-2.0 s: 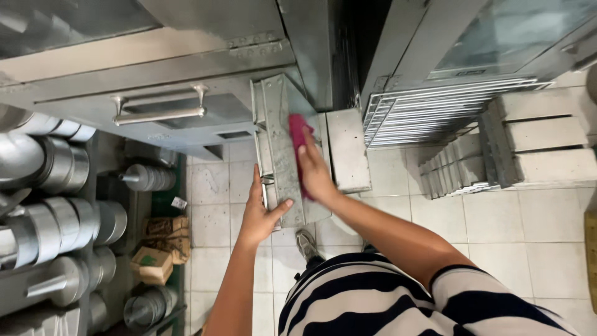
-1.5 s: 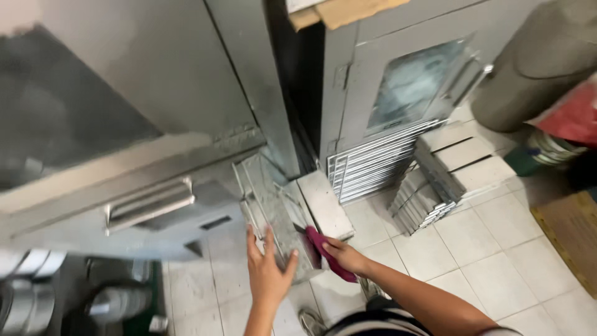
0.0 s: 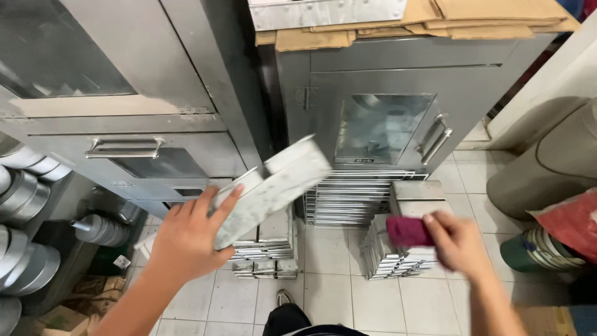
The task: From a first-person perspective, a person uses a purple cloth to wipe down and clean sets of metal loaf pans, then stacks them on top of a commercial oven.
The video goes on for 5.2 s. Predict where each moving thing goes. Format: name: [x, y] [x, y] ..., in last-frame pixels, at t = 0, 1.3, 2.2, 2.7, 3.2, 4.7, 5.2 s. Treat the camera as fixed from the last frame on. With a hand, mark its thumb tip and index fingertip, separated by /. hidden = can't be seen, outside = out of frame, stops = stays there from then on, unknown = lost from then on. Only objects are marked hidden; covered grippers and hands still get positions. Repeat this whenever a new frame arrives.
purple cloth: [409, 231] outside outside outside outside hidden outside
metal triple loaf pan set: [257, 201] outside outside outside outside outside outside
right hand: [429, 218]/[435, 230] outside outside outside outside outside outside

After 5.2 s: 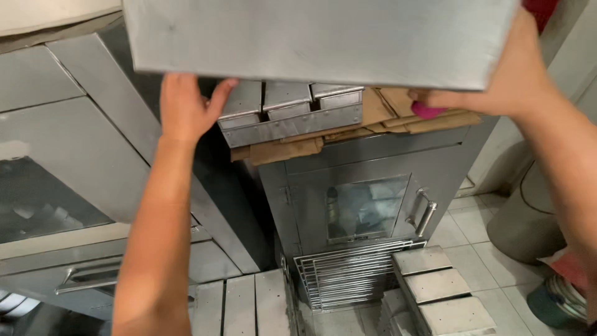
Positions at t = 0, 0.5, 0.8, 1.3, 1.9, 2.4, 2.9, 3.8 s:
purple cloth: [427, 110] [375, 90] [388, 88] [352, 90] [364, 88] [373, 79] [369, 77] [366, 79]
metal triple loaf pan set: [322, 39] [299, 79] [281, 81] [274, 78] [285, 71] stops
left hand: [231, 86]/[211, 75] [251, 111]/[245, 103] [306, 191]/[289, 189] [241, 143]/[229, 79] [238, 119]/[223, 69] [230, 107]/[221, 71] [231, 106]/[218, 73] [213, 88]/[213, 80]
right hand: [432, 100]/[464, 5] [359, 117]/[366, 31] [320, 124]/[304, 60] [292, 122]/[275, 63] [353, 68]/[374, 42] [353, 68]/[369, 47] [355, 71]/[370, 49] [359, 65]/[368, 50]

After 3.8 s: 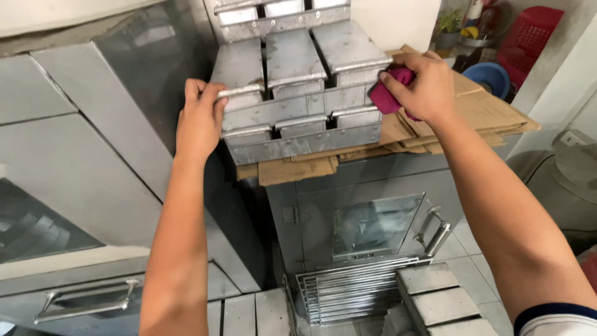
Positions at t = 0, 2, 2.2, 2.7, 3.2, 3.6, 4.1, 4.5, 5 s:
purple cloth: [390, 91] hidden outside outside outside outside outside [255, 322] [294, 306]
left hand: [224, 97]/[224, 88] outside outside outside outside outside outside outside outside

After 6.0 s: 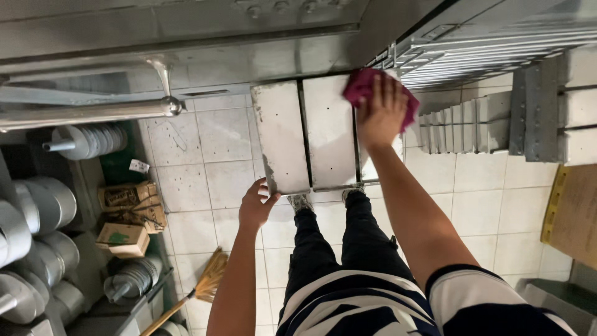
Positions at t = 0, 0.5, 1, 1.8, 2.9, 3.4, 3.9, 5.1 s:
purple cloth: [379, 97] [399, 131] [395, 149] [371, 165] [434, 136] [450, 127] [413, 159] [551, 86]
metal triple loaf pan set: [328, 133] [331, 133] [332, 140] [347, 145] [359, 187] [359, 194] [363, 187] [360, 161]
left hand: [280, 195]/[266, 180] [289, 190]/[269, 181] [309, 218]/[278, 199] [362, 239]/[340, 195] [338, 249]/[281, 174] [330, 249]/[274, 181] [337, 246]/[282, 182] [332, 224]/[255, 190]
right hand: [358, 99]/[373, 77] [401, 137]/[413, 128] [402, 141]/[403, 137] [391, 147]/[373, 143] [383, 161]/[394, 134] [405, 143]/[420, 114] [385, 193]/[388, 169] [529, 123]/[536, 99]

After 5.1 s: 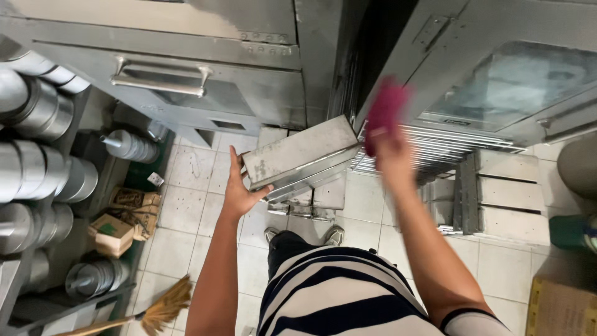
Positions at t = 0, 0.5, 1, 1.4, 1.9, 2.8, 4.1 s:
purple cloth: [385, 114] [278, 160] [370, 128] [373, 207] [337, 218] [331, 187] [276, 141]
metal triple loaf pan set: [300, 157] [308, 153] [299, 158] [302, 168] [292, 164] [267, 159] [242, 150]
left hand: [271, 189]/[229, 148] [273, 191]/[248, 153] [264, 183]/[245, 143] [264, 152]/[271, 112] [270, 115]/[276, 100] [258, 135]/[251, 117] [228, 127]/[224, 112]
right hand: [376, 130]/[384, 123] [280, 179]/[270, 165] [369, 129]/[374, 125] [375, 202]/[383, 198] [344, 212]/[351, 206] [330, 179]/[332, 174] [274, 128]/[288, 131]

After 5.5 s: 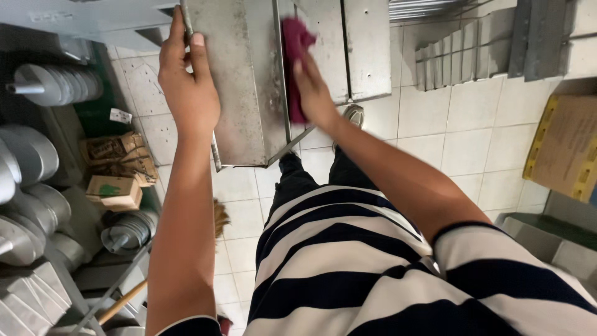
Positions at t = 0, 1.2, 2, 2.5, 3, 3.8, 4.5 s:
purple cloth: [297, 65] [323, 53] [306, 60] [306, 44] [305, 40] outside outside
metal triple loaf pan set: [247, 84] [305, 89] [269, 52] [264, 77] [280, 82] [264, 52] [279, 63]
left hand: [194, 39]/[175, 10] [266, 28]/[266, 40] [224, 17]/[206, 2] [218, 33]/[201, 20] [233, 23]/[233, 19] [225, 17]/outside [219, 5]/outside
right hand: [299, 64]/[297, 42] [331, 21]/[333, 30] [305, 55]/[303, 27] [310, 39]/[305, 22] [317, 9]/[311, 18] outside outside

